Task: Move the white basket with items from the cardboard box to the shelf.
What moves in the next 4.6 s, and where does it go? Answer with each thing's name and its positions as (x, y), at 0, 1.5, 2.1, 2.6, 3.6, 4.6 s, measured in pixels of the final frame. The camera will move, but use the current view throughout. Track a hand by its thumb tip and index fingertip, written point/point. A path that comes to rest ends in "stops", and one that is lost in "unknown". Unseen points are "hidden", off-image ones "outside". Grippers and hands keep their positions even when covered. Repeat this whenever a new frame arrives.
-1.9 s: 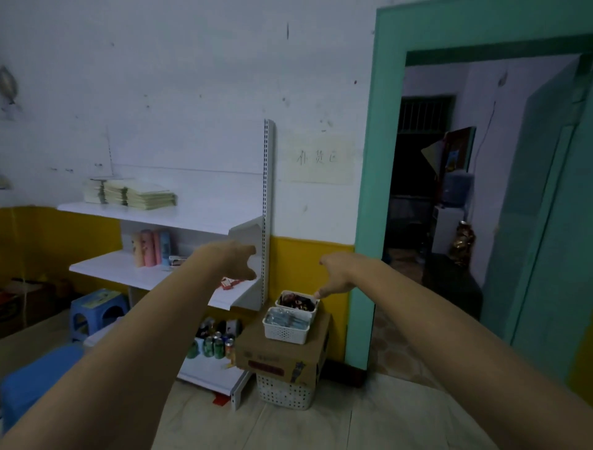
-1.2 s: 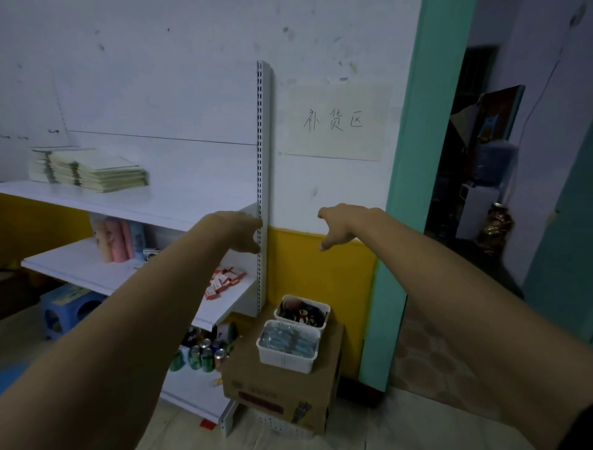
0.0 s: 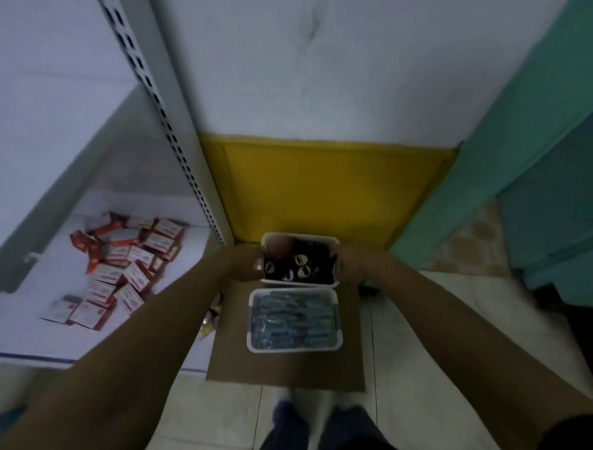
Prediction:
white basket of blue packets: (295, 320) (324, 397) outside outside hidden hidden
left hand: (265, 272)/(263, 248) (304, 380)/(313, 365) outside outside unknown
right hand: (333, 277)/(338, 272) (353, 406)/(369, 428) outside outside unknown

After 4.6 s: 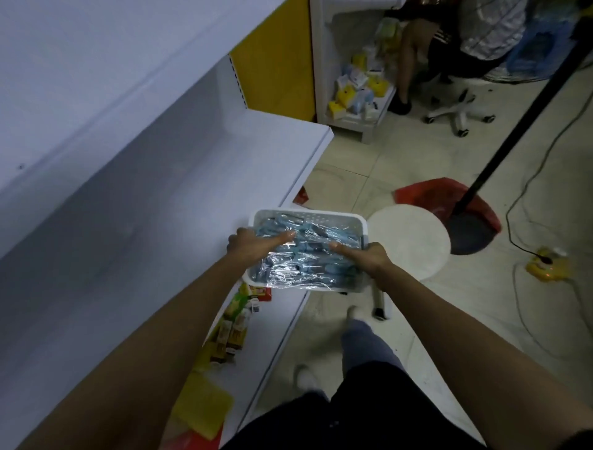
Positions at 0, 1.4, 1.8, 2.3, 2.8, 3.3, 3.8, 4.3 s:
white basket of blue packets: (307, 251) (257, 116) (259, 117) (259, 117) hidden hidden hidden hidden
left hand: (296, 232)/(265, 239) (256, 104)/(259, 109) (274, 152)/(240, 136) (155, 267)/(84, 239) unknown
right hand: (330, 244)/(343, 249) (292, 92)/(279, 100) (275, 133)/(289, 131) (180, 215)/(120, 196) unknown

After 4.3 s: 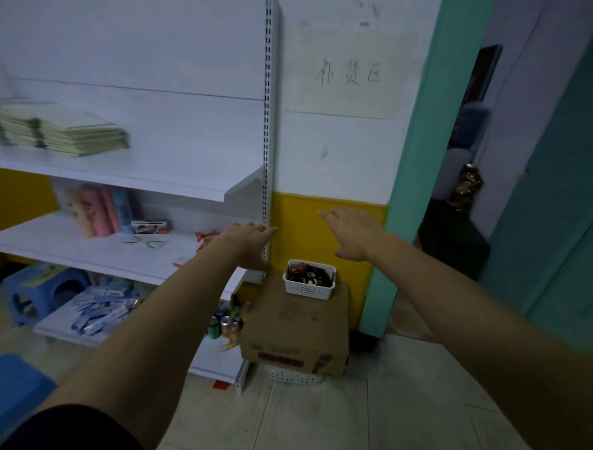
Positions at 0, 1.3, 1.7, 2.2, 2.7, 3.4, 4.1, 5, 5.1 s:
white perforated bottle opener basket: (309, 279) (309, 279) (309, 277) (308, 291) (324, 355) outside outside hidden hidden
pile of colored bottle openers: (309, 274) (309, 274) (309, 272) (308, 285) (327, 347) outside outside hidden hidden
left hand: (274, 265)/(278, 221) (295, 270)/(280, 269) (297, 266)/(295, 270) (298, 279)/(293, 283) (323, 331)/(324, 330) outside outside unknown
right hand: (335, 249)/(321, 206) (330, 277)/(335, 276) (321, 272)/(332, 276) (320, 284)/(324, 288) (338, 360)/(337, 385) outside outside unknown

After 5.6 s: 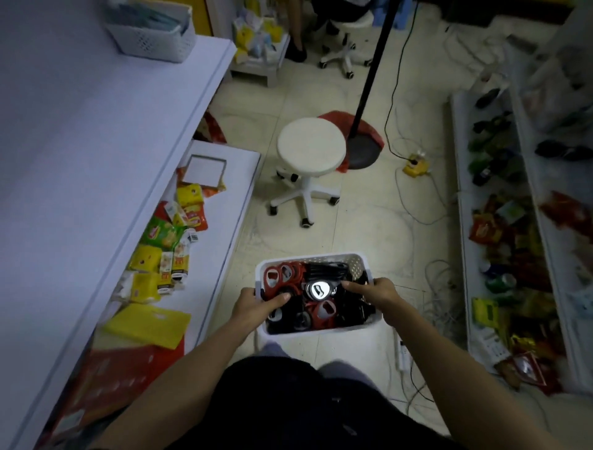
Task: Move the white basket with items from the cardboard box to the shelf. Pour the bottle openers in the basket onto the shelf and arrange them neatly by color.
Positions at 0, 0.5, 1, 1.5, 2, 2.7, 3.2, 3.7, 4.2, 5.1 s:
white perforated bottle opener basket: (316, 296) (281, 171) (244, 95) (172, 79) (162, 77) (155, 63) (164, 65) (147, 75) (140, 76) (136, 73)
pile of colored bottle openers: (315, 296) (281, 171) (244, 96) (172, 79) (162, 77) (151, 64) (156, 61) (137, 69) (129, 70) (127, 65)
left hand: (290, 296)/(280, 297) (241, 172)/(242, 190) (225, 95)/(215, 118) (169, 84)/(152, 101) (142, 90)/(126, 101) (130, 88)/(122, 102) (124, 76)/(123, 84) (102, 98)/(88, 94) (90, 85)/(92, 96) (103, 62)/(79, 66)
right hand: (341, 283)/(354, 289) (305, 150)/(315, 158) (255, 73)/(260, 80) (175, 43)/(186, 51) (189, 74)/(179, 45) (181, 51)/(156, 54) (179, 56)/(183, 56) (162, 65)/(170, 61) (148, 40)/(150, 55) (143, 48)/(136, 61)

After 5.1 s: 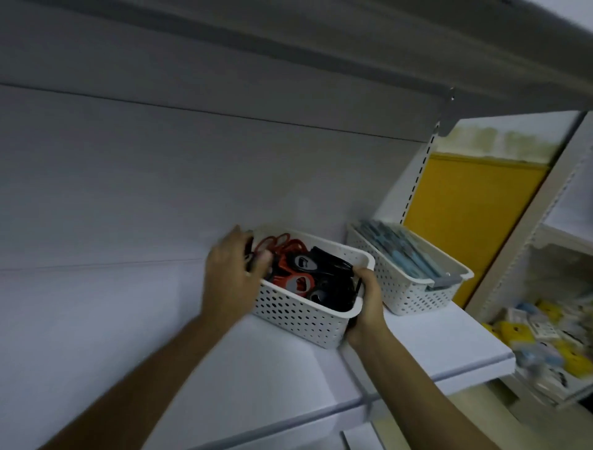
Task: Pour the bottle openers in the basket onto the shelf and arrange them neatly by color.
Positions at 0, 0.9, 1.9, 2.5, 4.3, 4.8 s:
white perforated bottle opener basket: (306, 286) (291, 262) (289, 260) (279, 253) (202, 260) (245, 245)
pile of colored bottle openers: (306, 271) (280, 252) (209, 269) (176, 275) (83, 296) (126, 295)
left hand: (270, 248)/(255, 235) (287, 282)/(249, 226) (241, 287)/(223, 241) (224, 309)/(221, 268) unknown
right hand: (347, 270)/(329, 274) (293, 273)/(337, 285) (213, 306)/(284, 265) (194, 308)/(261, 262) (138, 335)/(139, 305) (192, 311)/(220, 257)

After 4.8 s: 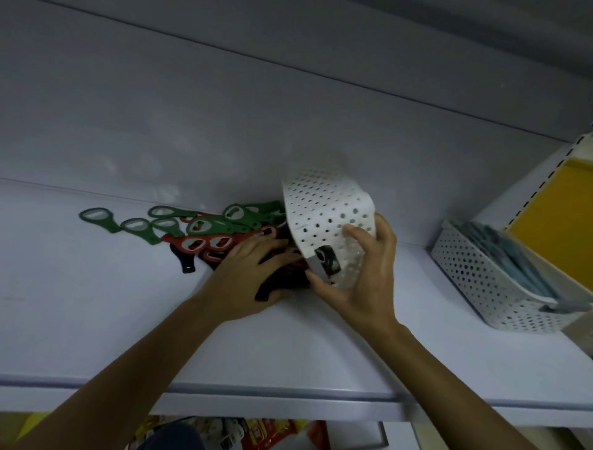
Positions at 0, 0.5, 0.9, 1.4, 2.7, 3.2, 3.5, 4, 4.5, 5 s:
white perforated bottle opener basket: (329, 221) (365, 229) (328, 225) (391, 236) (422, 262) stops
pile of colored bottle openers: (241, 241) (261, 247) (245, 247) (261, 251) (280, 256) stops
green bottle opener: (99, 219) (99, 219) (99, 219) (99, 219) (99, 219) (99, 219) (99, 219) (100, 221) (123, 230) (88, 221)
left hand: (284, 290)/(289, 255) (274, 306)/(293, 262) (308, 322)/(313, 271) (296, 316)/(320, 283) (346, 288)/(362, 269) (166, 289)/(158, 265) (157, 276)/(154, 266) (93, 233)/(100, 201) (111, 228)/(111, 220) (79, 207)/(93, 212)
right hand: (308, 268)/(347, 223) (340, 271)/(384, 231) (322, 288)/(343, 257) (394, 271)/(456, 244) (410, 315)/(408, 309) (253, 282)/(246, 281) (168, 235)/(169, 239) (111, 243)/(128, 229) (142, 271)/(140, 255) (130, 238)/(131, 233)

